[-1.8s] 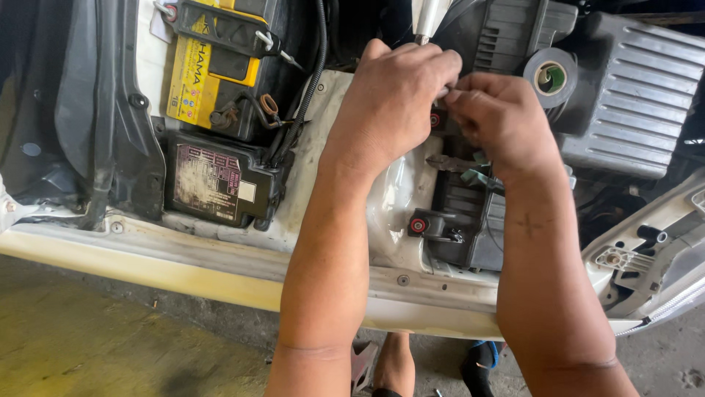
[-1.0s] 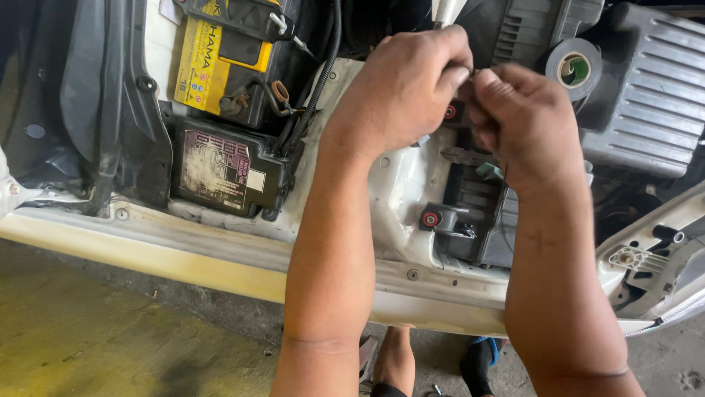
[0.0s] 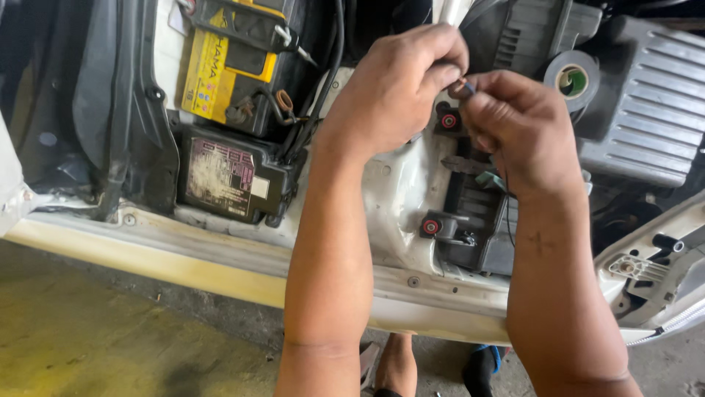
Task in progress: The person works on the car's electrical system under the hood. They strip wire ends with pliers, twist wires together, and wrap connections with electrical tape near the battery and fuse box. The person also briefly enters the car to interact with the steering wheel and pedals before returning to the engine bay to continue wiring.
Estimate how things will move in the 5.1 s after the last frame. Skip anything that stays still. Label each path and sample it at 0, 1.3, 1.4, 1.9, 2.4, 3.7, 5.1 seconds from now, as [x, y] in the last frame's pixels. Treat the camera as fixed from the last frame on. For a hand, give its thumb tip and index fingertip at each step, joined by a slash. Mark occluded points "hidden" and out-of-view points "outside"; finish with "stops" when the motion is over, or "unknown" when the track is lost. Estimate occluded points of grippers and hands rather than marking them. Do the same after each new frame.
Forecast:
roll of black electrical tape: [572, 81] [572, 81] [572, 81] [572, 81] [572, 81] [572, 83] [519, 58]
thin blue wire: [508, 204] [598, 238] [600, 243] [595, 255] [592, 284] [538, 130] [620, 155]
black relay with coloured wires: hidden hidden hidden hidden hidden [426, 139] [454, 88]
left hand: [456, 69]/[456, 62] [456, 101]/[449, 99] [469, 100]/[459, 102] [448, 90]/[440, 88] [455, 88]/[446, 90] [444, 52]/[436, 49] [516, 99]/[522, 33]
right hand: [472, 104]/[467, 97] [469, 101]/[470, 101] [470, 102]/[474, 98] [458, 97]/[466, 93] [457, 115]/[476, 103] [534, 103]/[592, 57] [493, 110]/[518, 82]

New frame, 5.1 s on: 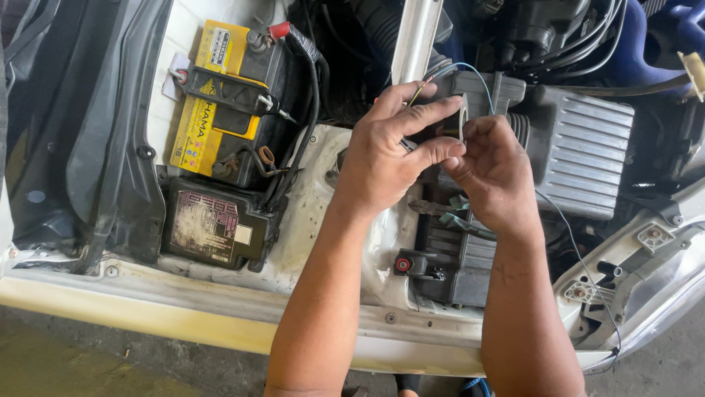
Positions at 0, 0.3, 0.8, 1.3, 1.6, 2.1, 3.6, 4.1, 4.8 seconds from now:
roll of black electrical tape: [459, 119] [462, 122] [464, 123] [455, 130] [446, 129] [448, 127] hidden hidden [465, 176]
thin blue wire: [542, 195] [552, 204] [546, 178] [550, 167] [539, 168] [543, 171] [509, 196] [523, 200] [487, 156]
black relay with coloured wires: [410, 143] [408, 100] [383, 101] [385, 102] [377, 107] [366, 111] [390, 110] [395, 111] [434, 156]
left hand: [460, 151]/[457, 102] [448, 130]/[441, 116] [448, 125]/[438, 123] [440, 132]/[439, 125] [434, 138]/[431, 127] [434, 117]/[430, 114] [456, 133]/[449, 124] [473, 139]/[458, 137] [463, 176]/[457, 156]
right hand: [445, 159]/[463, 136] [441, 159]/[461, 136] [444, 158]/[463, 134] [440, 168]/[457, 142] [433, 161]/[445, 139] [436, 159]/[449, 139] [448, 104]/[464, 151] [454, 119]/[473, 141] [502, 177]/[494, 169]

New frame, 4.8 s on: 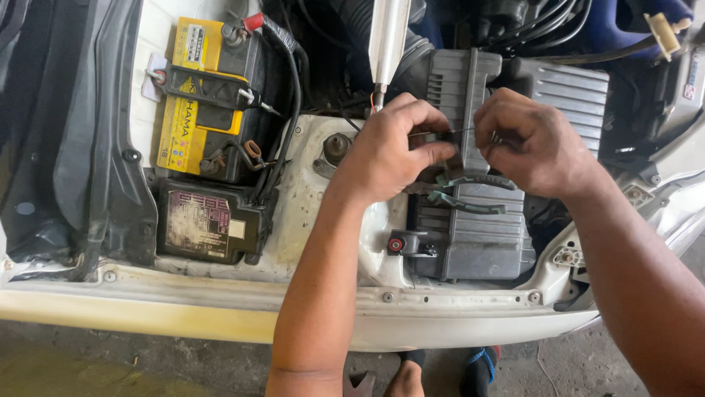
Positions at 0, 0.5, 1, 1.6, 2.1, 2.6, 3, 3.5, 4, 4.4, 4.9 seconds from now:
roll of black electrical tape: [449, 152] [448, 151] [447, 150] [442, 153] [457, 73] [447, 94] [433, 157] [453, 84] [450, 100] [421, 159] [434, 170]
thin blue wire: [469, 130] [465, 126] [460, 122] [462, 121] hidden hidden hidden [481, 188] [508, 202] [447, 121] [474, 158]
black relay with coloured wires: [419, 135] [376, 100] [434, 130] [421, 123] [366, 99] [370, 96] [366, 99] [362, 102] [371, 96] [406, 122] [400, 128]
left hand: [447, 152]/[441, 133] [448, 124]/[448, 114] [450, 134]/[443, 119] [450, 142]/[436, 110] [422, 110]/[429, 101] [439, 123]/[433, 121] [433, 126]/[425, 111] [434, 115]/[426, 106] [443, 127]/[432, 121] [430, 138]/[417, 112] [434, 143]/[424, 116]
right hand: [486, 150]/[477, 143] [450, 92]/[448, 114] [476, 124]/[471, 111] [481, 146]/[474, 133] [458, 108]/[454, 96] [457, 87]/[459, 122] [457, 153]/[457, 144] [455, 97]/[455, 104] [460, 82]/[453, 115] [471, 140]/[469, 135] [467, 163]/[461, 155]

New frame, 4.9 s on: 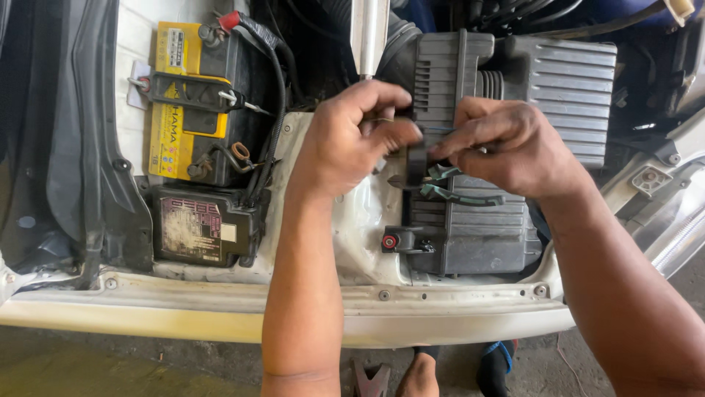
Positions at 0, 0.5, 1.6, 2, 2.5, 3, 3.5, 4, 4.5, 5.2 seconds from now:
roll of black electrical tape: [416, 163] [429, 83] [410, 141] [440, 128] [434, 139] [427, 151] [364, 44] outside hidden hidden
thin blue wire: [458, 148] [490, 186] [471, 91] [555, 133] [569, 172] [559, 161] [478, 116] [504, 108] [554, 130] [476, 19]
black relay with coloured wires: [379, 121] [337, 91] [388, 111] [391, 117] [383, 130] [377, 142] [345, 141] [299, 89] [290, 110] [291, 93]
left hand: [415, 134]/[403, 106] [421, 119]/[404, 111] [419, 119]/[411, 101] [426, 123]/[420, 98] [397, 105]/[390, 113] [362, 83]/[353, 94] [365, 115]/[291, 71] [300, 98]/[287, 82] [300, 110]/[283, 82] [280, 95]/[288, 103]
right hand: [450, 154]/[444, 146] [431, 96]/[430, 95] [440, 140]/[452, 109] [410, 152]/[443, 92] [404, 143]/[405, 129] [421, 153]/[417, 143] [315, 30]/[312, 47] outside [348, 59]/[350, 70] [339, 100]/[323, 88]

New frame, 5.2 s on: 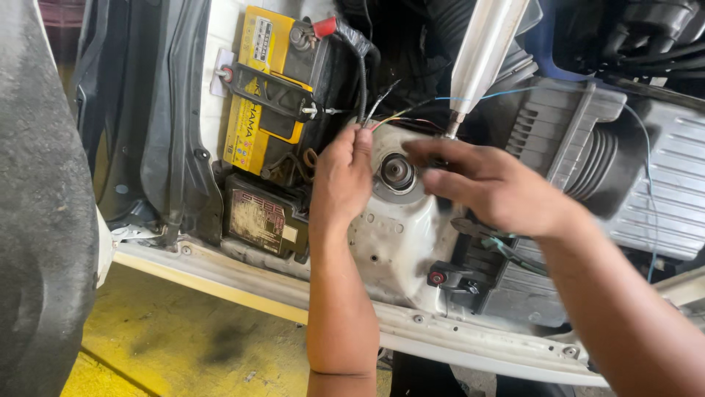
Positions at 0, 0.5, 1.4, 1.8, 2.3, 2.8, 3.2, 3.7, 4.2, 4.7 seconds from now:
roll of black electrical tape: hidden [389, 167] [406, 165] [402, 161] [392, 156] [395, 128] [398, 108] [412, 160] [417, 134] [368, 75]
thin blue wire: [617, 101] [568, 80] [586, 81] [602, 83] [596, 77] [620, 83] [637, 95] [635, 85] [667, 84] [629, 85]
black relay with coloured wires: [377, 121] [381, 135] [384, 154] [370, 153] [364, 154] [390, 132] [386, 129] [388, 172] [376, 145] [389, 106]
left hand: [366, 127]/[371, 127] [366, 139]/[383, 133] [386, 165]/[388, 132] [381, 147]/[364, 132] [387, 149]/[370, 132] [390, 139]/[381, 133] [391, 135]/[384, 129] [397, 150]/[395, 147] [413, 147]/[392, 130] [388, 116]/[377, 107]
right hand: [430, 172]/[413, 134] [397, 191]/[398, 92] [389, 192]/[400, 94] [384, 198]/[400, 83] [396, 168]/[394, 102] [395, 97]/[425, 86] [377, 101]/[395, 92] [434, 182]/[413, 171] [428, 109]/[426, 100] [360, 97]/[358, 83]

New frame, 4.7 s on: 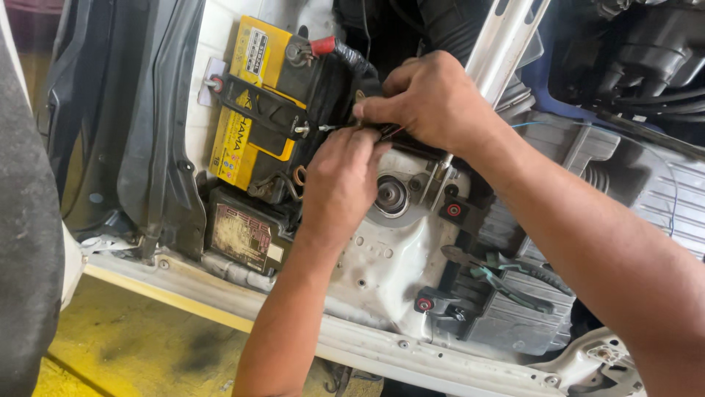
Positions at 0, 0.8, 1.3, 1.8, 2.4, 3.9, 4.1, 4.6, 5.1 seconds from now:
roll of black electrical tape: [366, 101] [376, 107] [390, 110] [390, 136] [376, 106] hidden [395, 62] [389, 132] hidden
thin blue wire: [628, 137] [643, 173] [627, 162] [599, 173] hidden hidden [584, 180] [562, 184] [473, 152]
black relay with coloured wires: [386, 133] [391, 131] [398, 132] [402, 110] [400, 125] hidden [395, 116] [411, 120] [419, 122]
left hand: [384, 144]/[373, 134] [378, 147]/[378, 139] [393, 142]/[382, 138] [372, 113]/[371, 115] [369, 139]/[373, 127] [389, 131]/[391, 127] [374, 130]/[377, 119] [398, 108]/[387, 103] [396, 130]/[402, 114]
right hand: [357, 124]/[355, 107] [365, 104]/[385, 55] [408, 105]/[426, 87] [410, 182]/[428, 148] [374, 96]/[386, 64] [378, 86]/[405, 72] [397, 77]/[415, 57] [428, 167]/[428, 151] [386, 97]/[411, 99]

